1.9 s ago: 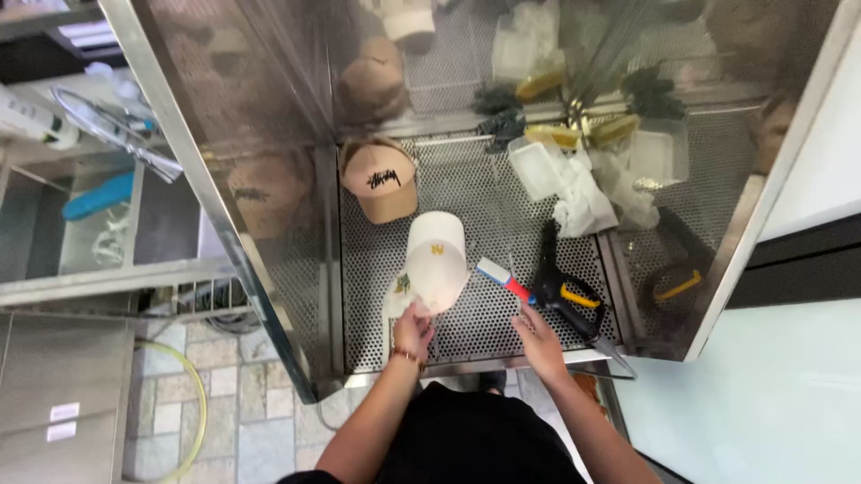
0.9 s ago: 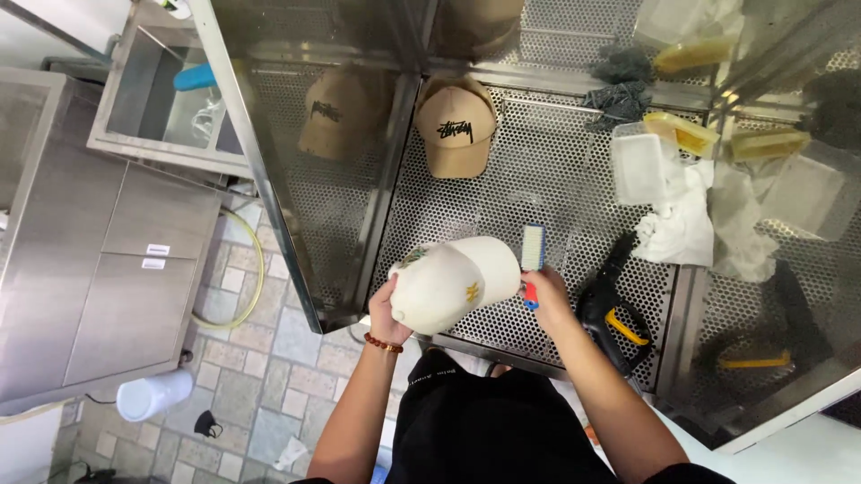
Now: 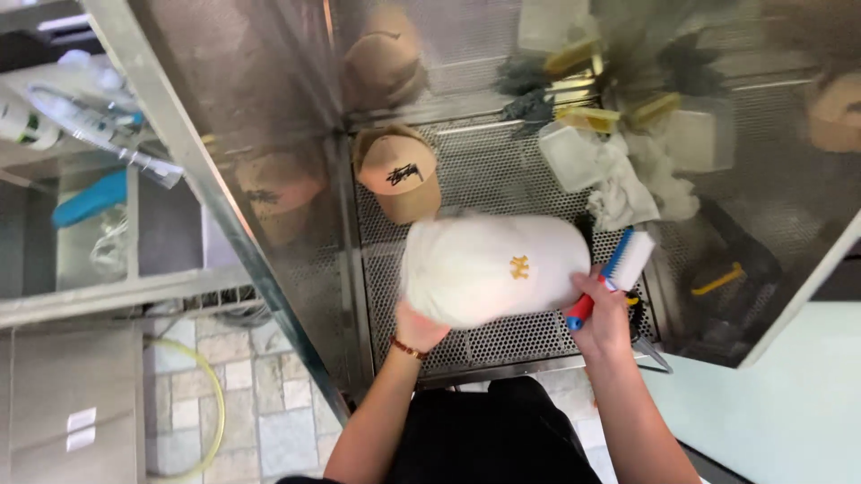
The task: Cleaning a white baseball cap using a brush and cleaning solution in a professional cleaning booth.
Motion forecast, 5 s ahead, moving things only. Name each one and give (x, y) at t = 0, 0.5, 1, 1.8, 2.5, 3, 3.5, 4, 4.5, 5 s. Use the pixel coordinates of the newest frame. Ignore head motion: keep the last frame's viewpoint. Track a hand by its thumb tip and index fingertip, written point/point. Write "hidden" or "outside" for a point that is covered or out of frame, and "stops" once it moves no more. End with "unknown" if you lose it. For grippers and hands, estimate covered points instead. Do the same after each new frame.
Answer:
white baseball cap: (491, 269) (476, 282) (475, 285) (472, 268) (472, 290) (480, 285) (484, 248) (469, 266) (476, 265) (474, 271)
blue and red scrub brush: (612, 276) (597, 230) (571, 149) (584, 132) (573, 151) (573, 143) (587, 131) (594, 141) (514, 236) (515, 264)
left hand: (414, 278)/(443, 259) (456, 294)/(470, 270) (451, 302)/(467, 278) (456, 269)/(460, 259) (466, 300)/(471, 296) (464, 296)/(472, 287) (458, 268)/(470, 254) (466, 280)/(472, 272) (477, 275)/(484, 267) (468, 277)/(484, 273)
right hand: (580, 281)/(595, 280) (575, 237)/(581, 229) (569, 158)/(577, 139) (583, 143)/(585, 130) (576, 159)/(578, 154) (575, 154)/(578, 148) (584, 144)/(601, 141) (589, 152)/(601, 148) (512, 228)/(533, 225) (511, 256)/(527, 241)

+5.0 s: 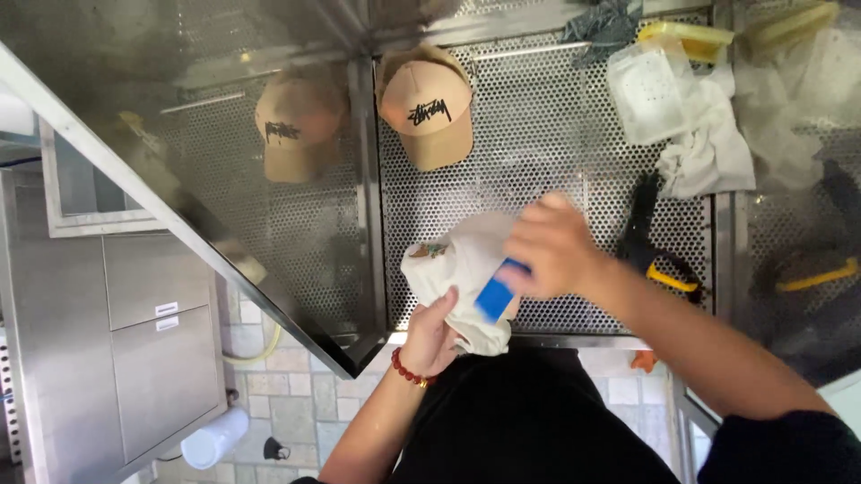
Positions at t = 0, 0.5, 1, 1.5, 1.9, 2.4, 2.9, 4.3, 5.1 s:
blue and red scrub brush: (502, 288) (486, 287) (481, 272) (496, 256) (485, 255) (476, 281) (476, 271) (492, 256) (481, 284)
left hand: (450, 289)/(477, 279) (457, 304)/(470, 291) (461, 307)/(461, 271) (468, 299)/(470, 271) (469, 297)/(468, 270) (468, 300)/(473, 274) (433, 257)/(466, 246) (424, 273)/(472, 245) (427, 269)/(478, 249)
right hand: (501, 273)/(523, 258) (485, 272)/(512, 257) (482, 258)/(513, 247) (499, 244)/(528, 263) (492, 244)/(523, 264) (483, 271)/(514, 273) (480, 253)/(505, 253) (494, 243)/(523, 248) (486, 272)/(512, 261)

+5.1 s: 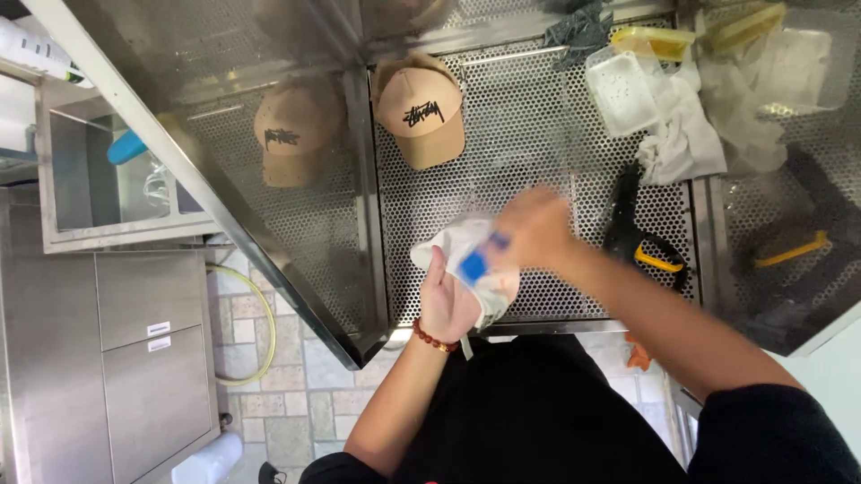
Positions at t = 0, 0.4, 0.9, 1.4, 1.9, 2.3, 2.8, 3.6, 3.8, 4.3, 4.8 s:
white baseball cap: (471, 266) (478, 267) (472, 255) (463, 241) (454, 226) (451, 222) (460, 231) (437, 236) (428, 237) (432, 240) (448, 234)
blue and red scrub brush: (484, 258) (495, 236) (492, 234) (491, 248) (484, 274) (532, 247) (531, 244) (538, 253) (548, 247) (501, 261) (501, 259)
left hand: (433, 245)/(480, 227) (433, 247)/(483, 228) (423, 243)/(473, 220) (418, 233)/(465, 208) (401, 228)/(443, 202) (381, 219)/(430, 189) (456, 250)/(472, 264) (474, 261)/(483, 274) (475, 267)/(484, 272) (474, 254)/(485, 258) (465, 251)/(473, 262)
right hand: (489, 247)/(513, 234) (500, 225)/(519, 214) (498, 218)/(526, 216) (497, 231)/(514, 228) (492, 248)/(517, 255) (556, 232)/(515, 252) (554, 225)/(507, 242) (483, 276)/(490, 258) (491, 269)/(491, 255) (500, 272)/(512, 243) (504, 273)/(513, 244)

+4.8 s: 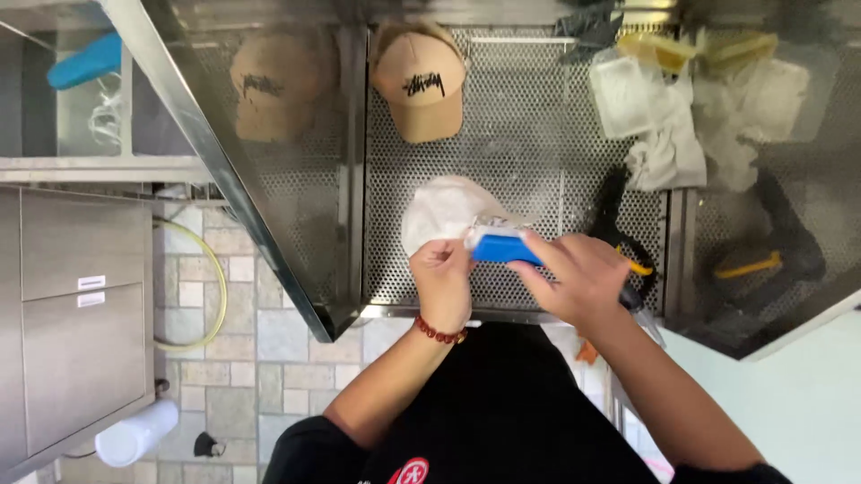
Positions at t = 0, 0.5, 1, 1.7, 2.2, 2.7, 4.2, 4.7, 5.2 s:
white baseball cap: (451, 218) (448, 220) (450, 221) (462, 222) (480, 226) (490, 214) (498, 208) (476, 190) (469, 186)
blue and red scrub brush: (511, 249) (506, 254) (562, 228) (520, 261) (534, 237) (517, 259) (545, 249) (533, 235) (487, 236)
left hand: (466, 237)/(472, 249) (472, 250)/(478, 260) (471, 244)/(478, 252) (479, 256)/(481, 262) (454, 254)/(471, 208) (443, 231)/(465, 196) (429, 229)/(465, 197) (405, 204)/(449, 169) (415, 218)/(461, 188)
right hand: (511, 264)/(527, 235) (508, 270)/(509, 235) (555, 242)/(570, 206) (514, 257)/(567, 240) (531, 231)/(574, 235) (508, 257)/(545, 249) (549, 242)/(577, 256) (537, 227)/(570, 248) (485, 232)/(523, 235)

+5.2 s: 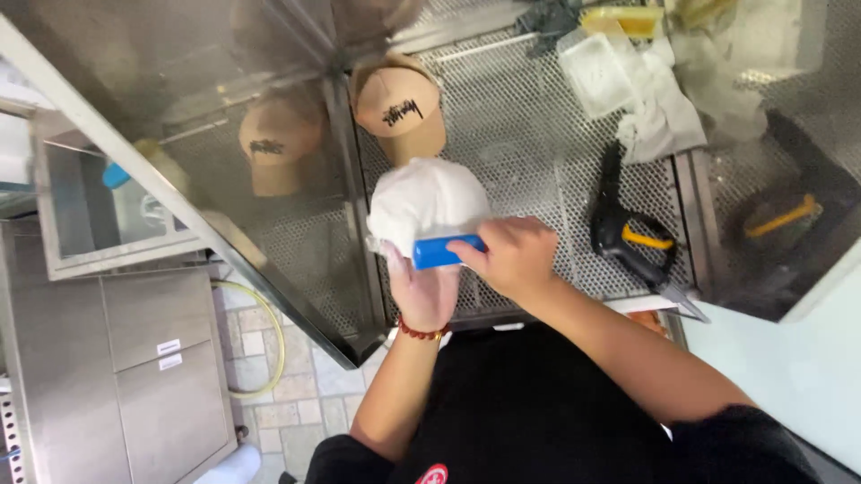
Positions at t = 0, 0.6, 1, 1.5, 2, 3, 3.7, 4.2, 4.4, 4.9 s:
white baseball cap: (429, 207) (461, 239) (458, 244) (465, 244) (468, 236) (468, 228) (482, 245) (454, 233) (453, 225) (469, 235)
blue and red scrub brush: (451, 250) (465, 232) (448, 251) (453, 247) (455, 250) (470, 256) (503, 234) (472, 257) (473, 241) (504, 235)
left hand: (384, 246)/(425, 210) (410, 248)/(443, 207) (406, 240)/(445, 214) (413, 233)/(460, 212) (418, 227)/(462, 208) (404, 227)/(446, 202) (434, 234)/(462, 210) (423, 227)/(463, 210) (412, 223)/(453, 203) (395, 245)/(449, 211)
right hand: (447, 246)/(485, 242) (461, 222)/(486, 197) (448, 240)/(488, 220) (451, 238)/(492, 222) (456, 234)/(494, 225) (469, 244)/(500, 232) (502, 230)/(538, 241) (476, 237)/(524, 239) (472, 246)/(518, 244) (514, 233)/(521, 243)

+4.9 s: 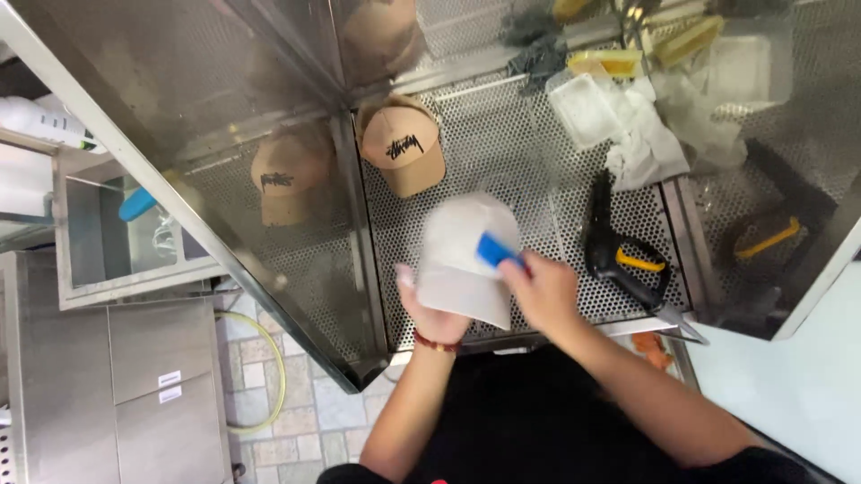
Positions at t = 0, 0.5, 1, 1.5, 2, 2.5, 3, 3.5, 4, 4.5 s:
white baseball cap: (468, 255) (447, 252) (451, 261) (458, 263) (455, 263) (451, 259) (466, 265) (459, 267) (450, 261) (458, 266)
blue and red scrub brush: (502, 255) (504, 243) (523, 219) (497, 247) (483, 264) (479, 266) (503, 262) (497, 261) (530, 256) (526, 248)
left hand: (396, 266)/(448, 233) (407, 272)/(439, 239) (385, 274)/(435, 240) (391, 276)/(440, 243) (415, 300)/(444, 256) (416, 300)/(445, 264) (429, 304)/(453, 267) (422, 298)/(452, 258) (401, 296)/(439, 245) (411, 303)/(443, 252)
right hand: (511, 253)/(519, 263) (491, 261)/(544, 267) (504, 251)/(558, 254) (498, 250)/(554, 249) (490, 266)/(535, 254) (480, 266)/(522, 262) (501, 263)/(554, 266) (494, 268)/(547, 269) (511, 269)/(564, 266) (511, 256)/(563, 261)

